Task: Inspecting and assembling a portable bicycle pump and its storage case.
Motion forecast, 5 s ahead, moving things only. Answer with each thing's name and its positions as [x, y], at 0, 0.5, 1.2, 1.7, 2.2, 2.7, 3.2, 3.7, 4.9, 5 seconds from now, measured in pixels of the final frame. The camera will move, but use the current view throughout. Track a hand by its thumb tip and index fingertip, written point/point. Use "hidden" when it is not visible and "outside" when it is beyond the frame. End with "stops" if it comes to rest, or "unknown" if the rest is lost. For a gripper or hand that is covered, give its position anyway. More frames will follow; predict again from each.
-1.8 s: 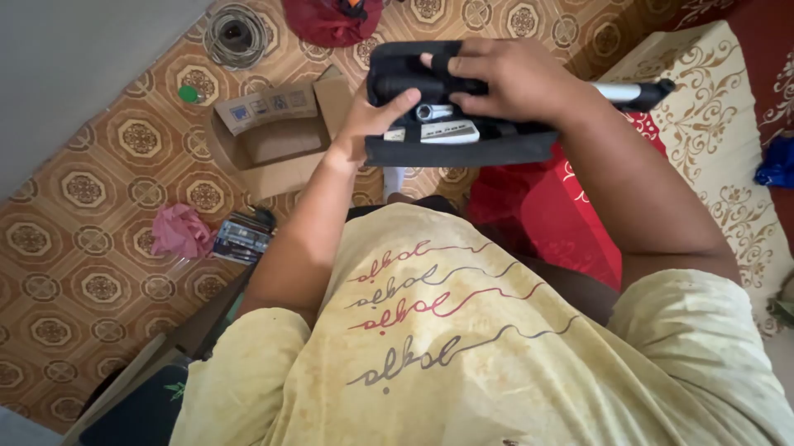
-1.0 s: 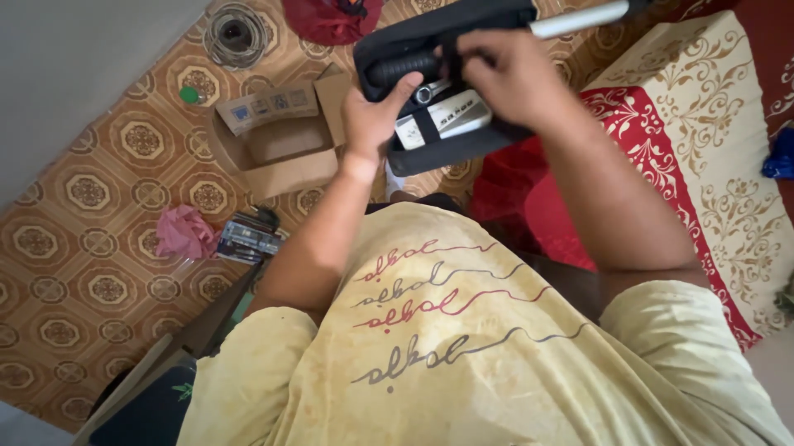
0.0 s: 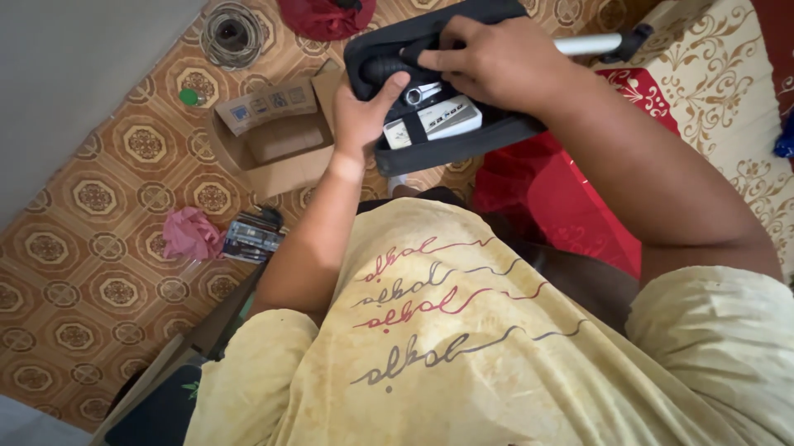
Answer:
black fabric storage case: [440, 87] [449, 97] [405, 76] [395, 84] [434, 95] [439, 93] [461, 94] [457, 94] [429, 75] [430, 77]
black and silver bicycle pump: [509, 56] [557, 41] [641, 24] [587, 60] [522, 88] [566, 55] [552, 62] [496, 72] [523, 92] [509, 101]
white patch kit box with metal wrench: [432, 118] [426, 120] [397, 109] [388, 116] [426, 128] [423, 130] [444, 129] [439, 128] [421, 124] [420, 131]
left hand: [404, 75]/[390, 62] [402, 85]/[402, 75] [355, 74]/[344, 66] [344, 87]/[334, 79] [390, 86]/[383, 78] [391, 88]/[385, 83] [410, 83]/[399, 76] [406, 80]/[396, 73] [388, 74]/[377, 65] [388, 72]/[372, 63]
right hand: [454, 79]/[425, 64] [474, 61]/[453, 44] [637, 24]/outside [589, 65]/[621, 36] [463, 105]/[456, 80] [491, 82]/[478, 59] [505, 80]/[498, 49] [467, 85]/[479, 62] [466, 112]/[459, 77] [461, 125]/[450, 90]

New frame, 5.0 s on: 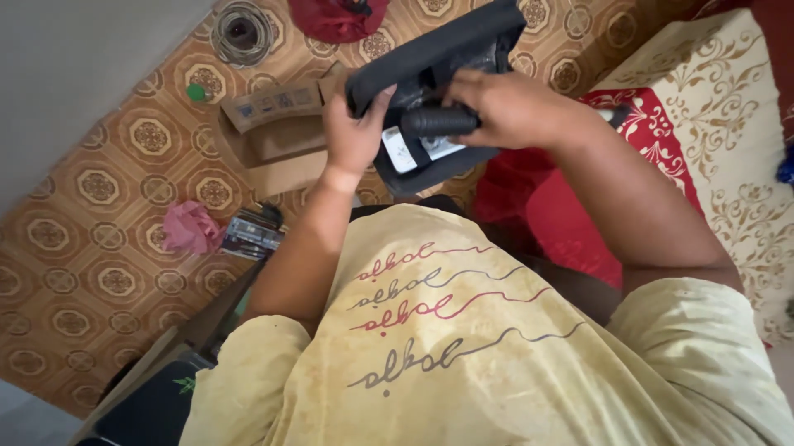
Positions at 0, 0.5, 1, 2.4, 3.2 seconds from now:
black fabric storage case: [432, 93] [416, 97] [375, 101] [428, 98] [425, 102]
black and silver bicycle pump: [509, 120] [492, 127] [553, 80] [555, 113] [500, 120]
white patch kit box with metal wrench: [419, 145] [410, 138] [469, 49] [527, 95] [480, 101]
left hand: [390, 86]/[376, 75] [376, 85]/[362, 71] [334, 97]/[316, 87] [429, 113]/[427, 103] [423, 119]/[430, 108]
right hand: [460, 141]/[451, 106] [452, 161]/[436, 124] [512, 97]/[517, 53] [538, 117]/[548, 105] [487, 124]/[498, 112]

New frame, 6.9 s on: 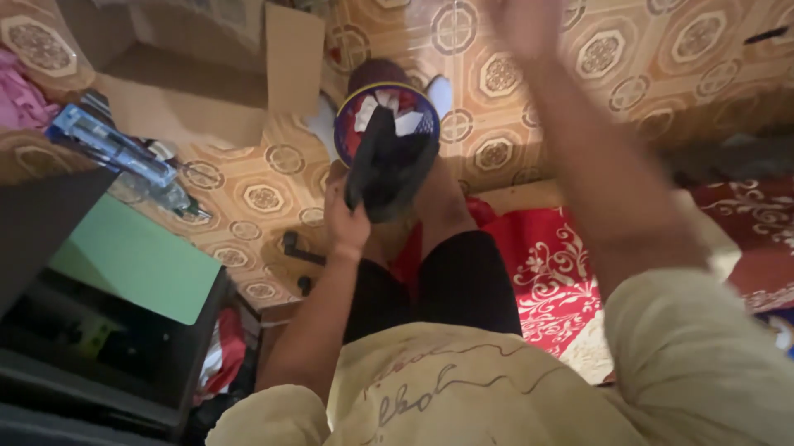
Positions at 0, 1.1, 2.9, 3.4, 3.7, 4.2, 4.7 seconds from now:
black fabric storage case: [390, 167] [391, 197] [402, 163] [391, 164] [405, 146] [391, 158] [416, 161]
paintbrush with red-tipped handle: hidden hidden hidden hidden hidden [458, 132] [427, 202]
left hand: [358, 197]/[351, 173] [363, 184]/[364, 176] [376, 179]/[371, 164] [380, 178]/[376, 153] [379, 182]/[371, 157] [356, 189]/[349, 162] [372, 178]/[373, 152]

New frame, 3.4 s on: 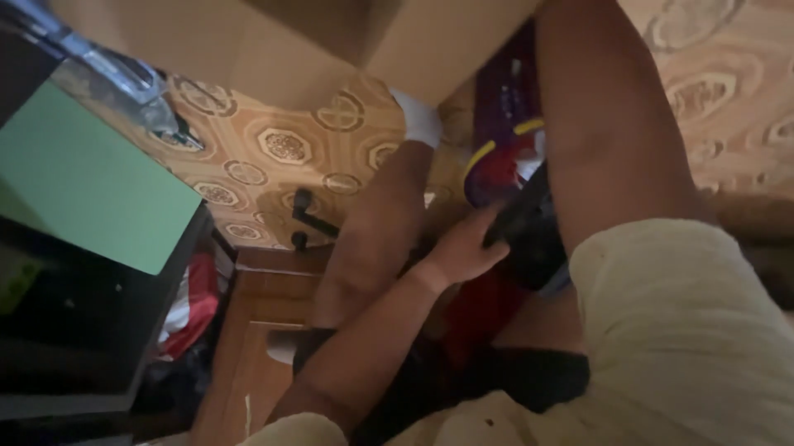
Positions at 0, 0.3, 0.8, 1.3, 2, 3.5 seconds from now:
black fabric storage case: [527, 233] [552, 206] [563, 260] [602, 280] [606, 298] [622, 309]
paintbrush with red-tipped handle: hidden hidden [739, 293] outside outside outside
left hand: [504, 248]/[505, 201] [493, 243]/[490, 197] [490, 290]/[495, 246] [531, 294]/[553, 258] [540, 321]/[568, 288] [538, 339]/[576, 308]

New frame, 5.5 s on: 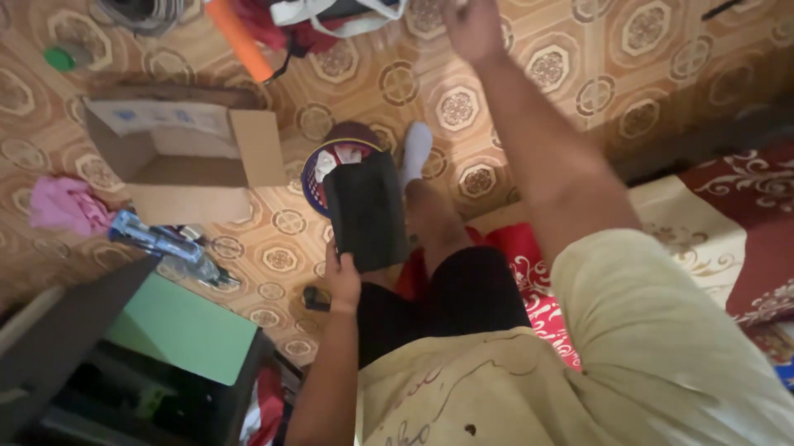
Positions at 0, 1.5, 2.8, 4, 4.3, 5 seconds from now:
black fabric storage case: [366, 211] [725, 54] [750, 53] [412, 325] [400, 258] [422, 199]
paintbrush with red-tipped handle: [459, 6] outside stops
black tire lever: [722, 9] [722, 9] [754, 84] outside outside outside
left hand: [346, 255]/[339, 234] [726, 84]/[719, 55] [695, 109]/[684, 74] [437, 339]/[419, 322] [445, 295]/[420, 280] [493, 259]/[455, 244]
right hand: [450, 19]/[468, 4] [740, 80]/[734, 81] [730, 110]/[711, 113] outside outside outside

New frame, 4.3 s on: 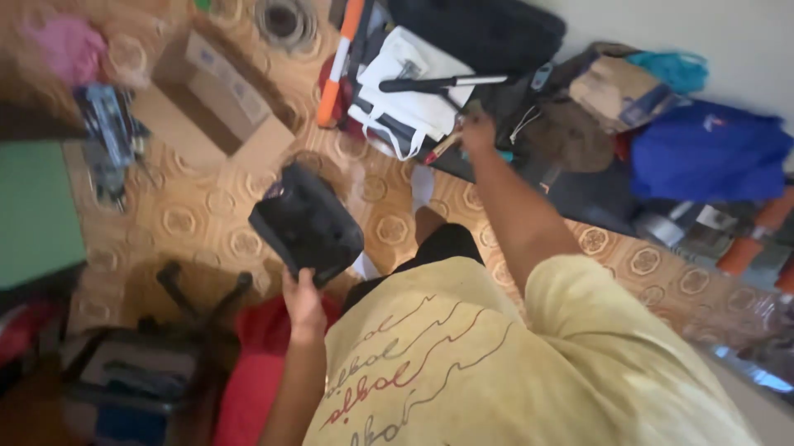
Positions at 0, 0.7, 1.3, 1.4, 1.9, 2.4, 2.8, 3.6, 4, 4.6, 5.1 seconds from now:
black fabric storage case: [306, 225] [343, 211] [307, 261] [292, 260] [282, 248] [363, 202] [494, 146] [531, 131] stops
black and silver bicycle pump: [444, 83] [453, 69] [446, 67] [420, 90] [365, 198] [537, 234] [614, 267] [644, 214] [622, 273] [579, 277] [605, 284]
black tire lever: [453, 105] [451, 45] hidden hidden hidden hidden [448, 51] stops
left hand: [308, 270]/[300, 255] [349, 260]/[336, 244] [320, 296]/[307, 286] [314, 298]/[298, 289] [299, 289]/[285, 275] [352, 235]/[346, 226] [481, 170]/[474, 161] [596, 163]/[592, 136] [533, 212]/[513, 211] [501, 228]/[486, 239] [516, 231]/[517, 243]
right hand: [468, 113]/[465, 115] [463, 79]/[463, 57] [457, 98]/[460, 83] [444, 119]/[443, 102] [416, 209]/[411, 188] [537, 265]/[545, 256] [604, 296]/[609, 289] [617, 256]/[630, 230] [619, 229]/[634, 237] [594, 232]/[599, 237] [620, 301]/[649, 293]

